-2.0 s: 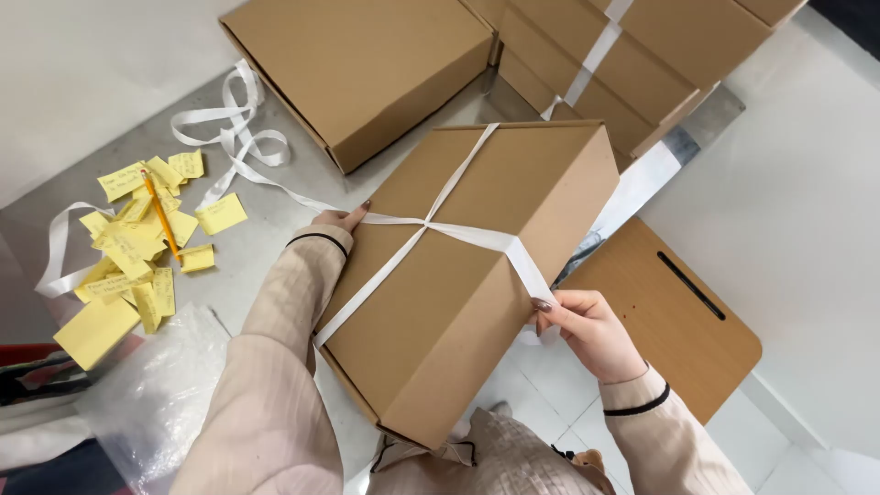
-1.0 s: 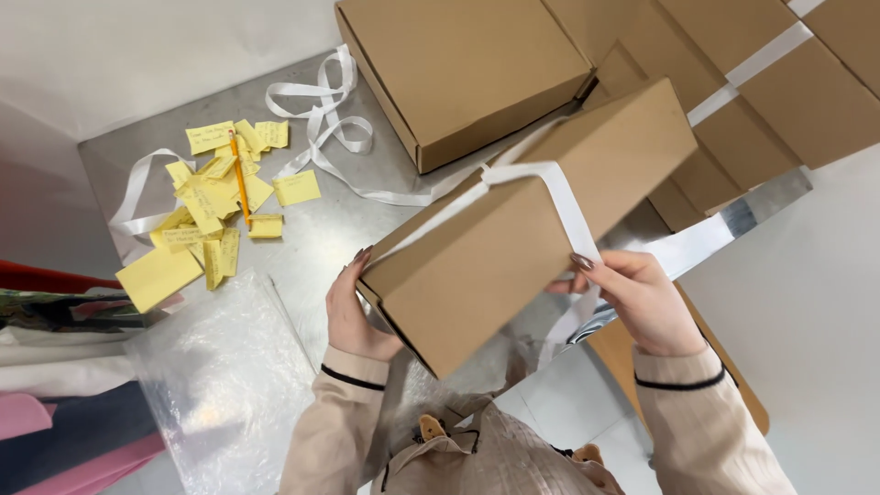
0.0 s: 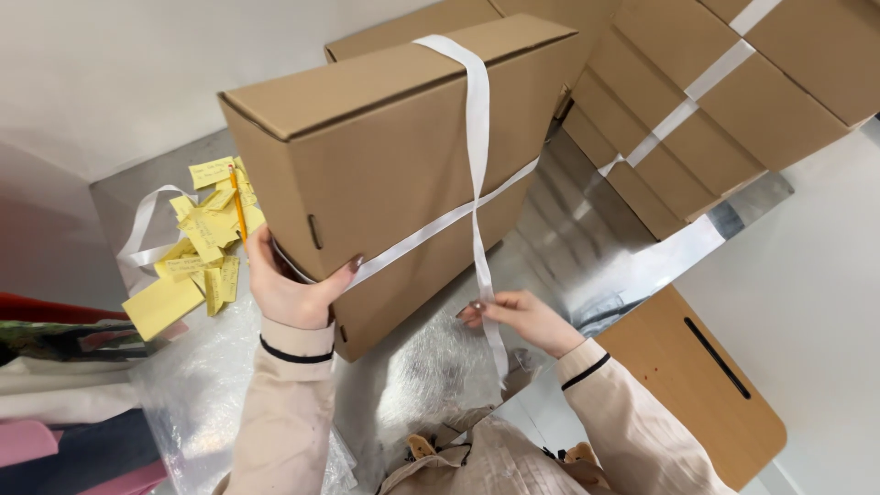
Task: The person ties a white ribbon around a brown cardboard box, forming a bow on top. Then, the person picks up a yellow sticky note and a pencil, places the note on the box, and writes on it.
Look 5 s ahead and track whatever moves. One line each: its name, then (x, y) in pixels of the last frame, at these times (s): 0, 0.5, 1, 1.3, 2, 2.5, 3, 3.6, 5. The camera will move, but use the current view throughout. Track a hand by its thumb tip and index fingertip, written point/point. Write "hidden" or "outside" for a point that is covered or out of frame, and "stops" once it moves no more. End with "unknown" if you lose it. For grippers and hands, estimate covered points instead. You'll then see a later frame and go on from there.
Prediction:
brown cardboard box: (406, 186) (315, 103) (282, 67) (245, 80) (343, 274) (395, 291) (415, 293) stops
white ribbon: (476, 203) (424, 106) (406, 44) (368, 48) (372, 276) (416, 296) (424, 300) (419, 307) (418, 306)
left hand: (354, 265)/(281, 223) (188, 219)/(44, 158) outside outside (244, 348)/(223, 343) (309, 339)/(298, 341) (332, 336)/(324, 343) (331, 331)/(292, 340) (487, 392)/(480, 401)
right hand: (477, 307)/(463, 315) (482, 256)/(486, 209) (414, 214)/(412, 189) (415, 243)/(411, 246) (584, 362)/(591, 386) (602, 363)/(605, 383) (573, 367)/(579, 392) (550, 361)/(556, 389) (532, 317)/(519, 306)

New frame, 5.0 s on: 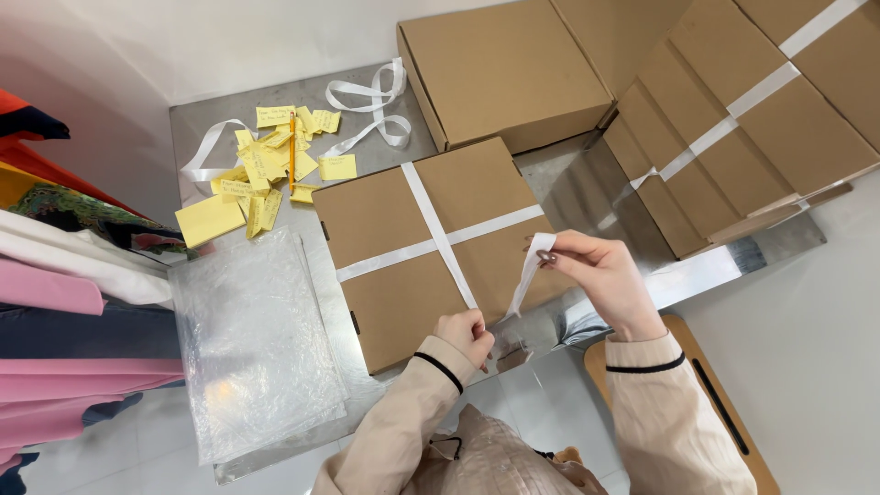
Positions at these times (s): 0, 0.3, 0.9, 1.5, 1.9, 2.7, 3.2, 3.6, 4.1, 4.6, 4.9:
white ribbon: (443, 242) (439, 244) (437, 242) (439, 242) (442, 241) (436, 231) (431, 225) (429, 226) (433, 242) (424, 246) (423, 240)
left hand: (487, 342)/(480, 347) (482, 345)/(472, 347) (478, 347)/(469, 349) (479, 336)/(472, 336) (501, 328)/(490, 319) (439, 241)/(440, 245) (421, 188)/(415, 186) (402, 213)/(393, 209) (422, 263)/(412, 256) (416, 254)/(410, 248) (413, 246)/(400, 239)
right hand: (545, 257)/(535, 246) (538, 255)/(531, 244) (514, 228)/(510, 215) (463, 231)/(465, 218) (465, 289)/(466, 297) (445, 203)/(438, 199) (428, 214)/(427, 213) (423, 195)/(423, 195) (421, 198)/(420, 197) (422, 235)/(421, 236) (424, 234)/(417, 233)

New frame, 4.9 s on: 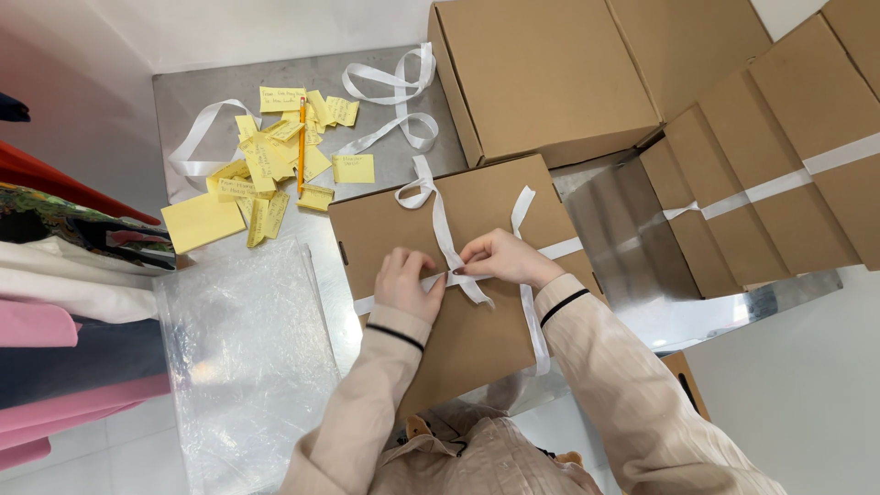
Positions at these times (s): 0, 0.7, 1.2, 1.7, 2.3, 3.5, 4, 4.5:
white ribbon: (458, 276) (457, 286) (463, 306) (483, 319) (478, 303) (479, 278) (478, 286) (475, 277)
left hand: (444, 280)/(431, 272) (477, 318)/(480, 324) (540, 432)/(538, 441) (547, 476)/(545, 474) (523, 359)/(501, 377) (482, 290)/(464, 270) (471, 284)/(464, 279) (474, 277)/(470, 267)
right hand: (461, 272)/(452, 269) (468, 277)/(455, 265) (493, 387)/(492, 397) (537, 434)/(536, 451) (538, 462)/(550, 481) (521, 261)/(521, 258) (544, 360)/(542, 360) (533, 342)/(526, 332)

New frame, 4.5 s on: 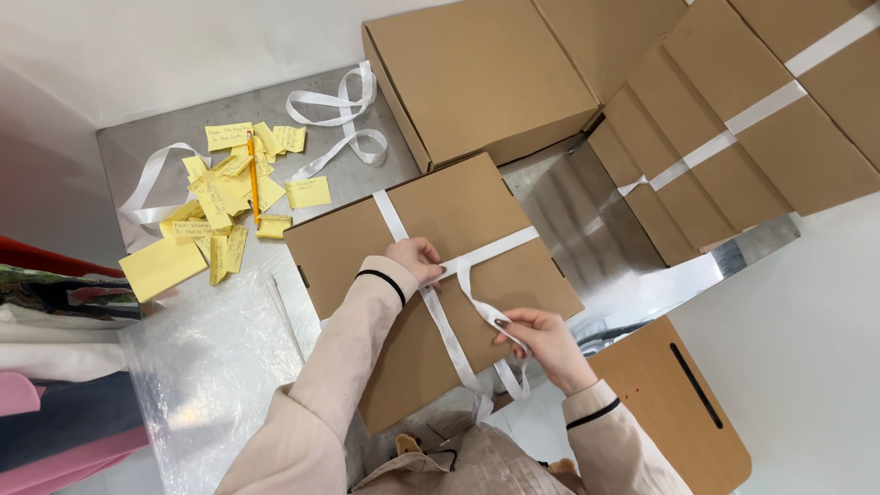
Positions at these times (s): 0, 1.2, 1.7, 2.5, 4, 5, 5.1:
left hand: (442, 275)/(438, 266) (450, 247)/(448, 251) (447, 248)/(447, 254) (429, 213)/(426, 217) (465, 373)/(480, 357) (490, 362)/(499, 355) (494, 358)/(504, 350)
right hand: (502, 327)/(495, 319) (535, 311)/(528, 299) (484, 287)/(481, 278) (482, 252)/(474, 241) (409, 210)/(417, 219) (410, 198)/(412, 204) (407, 188)/(414, 197)

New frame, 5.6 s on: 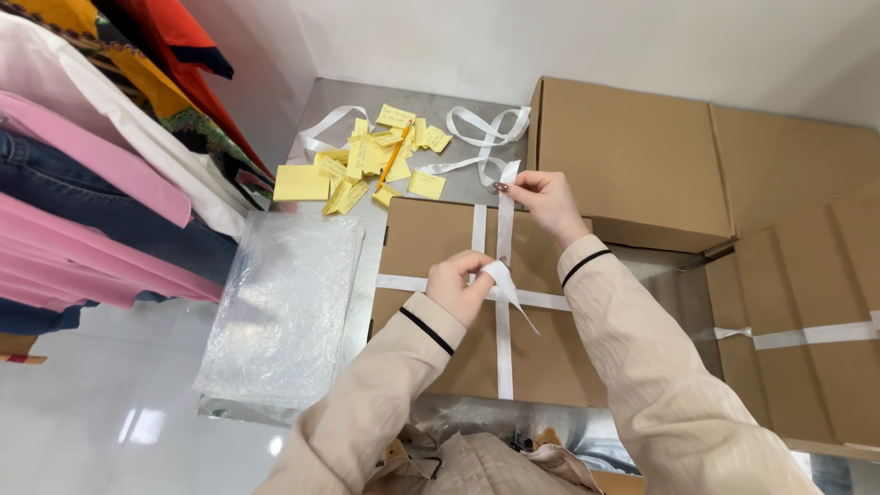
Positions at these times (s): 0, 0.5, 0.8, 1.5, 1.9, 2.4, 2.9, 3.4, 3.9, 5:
white ribbon: (499, 287) (503, 281) (508, 280) (511, 270) (511, 271) (508, 274) (507, 275) (503, 278) (506, 282) (497, 278)
left hand: (492, 270)/(498, 270) (502, 236)/(508, 238) (516, 220)/(531, 228) (533, 196)/(549, 212) (532, 210)/(534, 222) (520, 236)/(516, 232) (488, 243)/(494, 237) (491, 223)/(509, 204) (504, 243)/(516, 235) (498, 244)/(496, 256)
right hand: (501, 187)/(506, 196) (515, 178)/(521, 188) (522, 159)/(528, 170) (518, 172)/(518, 179) (525, 207)/(528, 170) (523, 201)/(524, 203) (507, 212)/(504, 209) (525, 210)/(523, 208) (504, 213)/(502, 211) (495, 272)/(496, 281)

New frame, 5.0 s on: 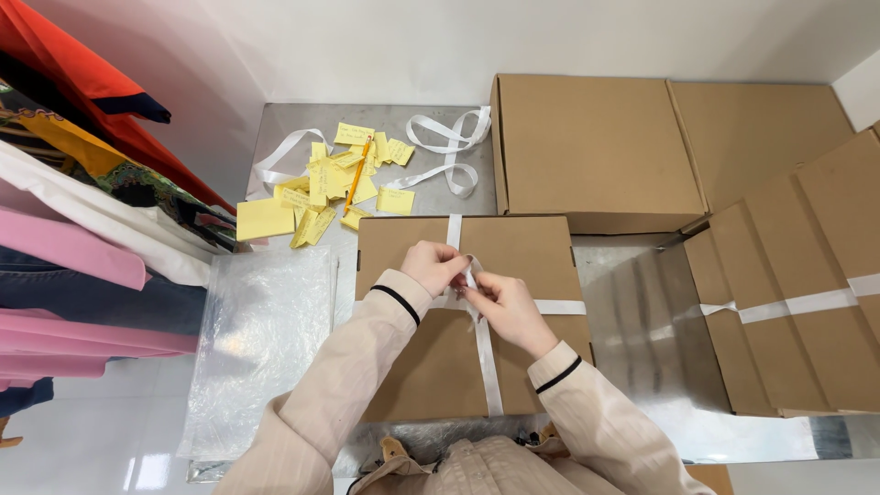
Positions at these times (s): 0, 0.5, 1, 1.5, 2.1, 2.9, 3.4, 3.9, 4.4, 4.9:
white ribbon: (472, 297) (469, 295) (467, 301) (469, 303) (462, 303) (455, 306) (453, 307) (457, 303) stops
left hand: (468, 261)/(467, 273) (426, 280)/(420, 282) (398, 314)/(388, 319) (397, 324)/(388, 332) (421, 293)/(413, 305) (416, 291)/(417, 295) (406, 280)/(414, 271) (404, 315)/(402, 253) (442, 296)/(456, 285) (465, 306)/(460, 305)
right hand: (468, 292)/(470, 301) (538, 285)/(541, 309) (567, 270)/(571, 292) (562, 255)/(567, 275) (460, 309)/(449, 287) (438, 301)/(432, 300) (434, 306)/(433, 302) (441, 295)/(439, 295) (457, 297)/(455, 300) (454, 295)/(456, 300)

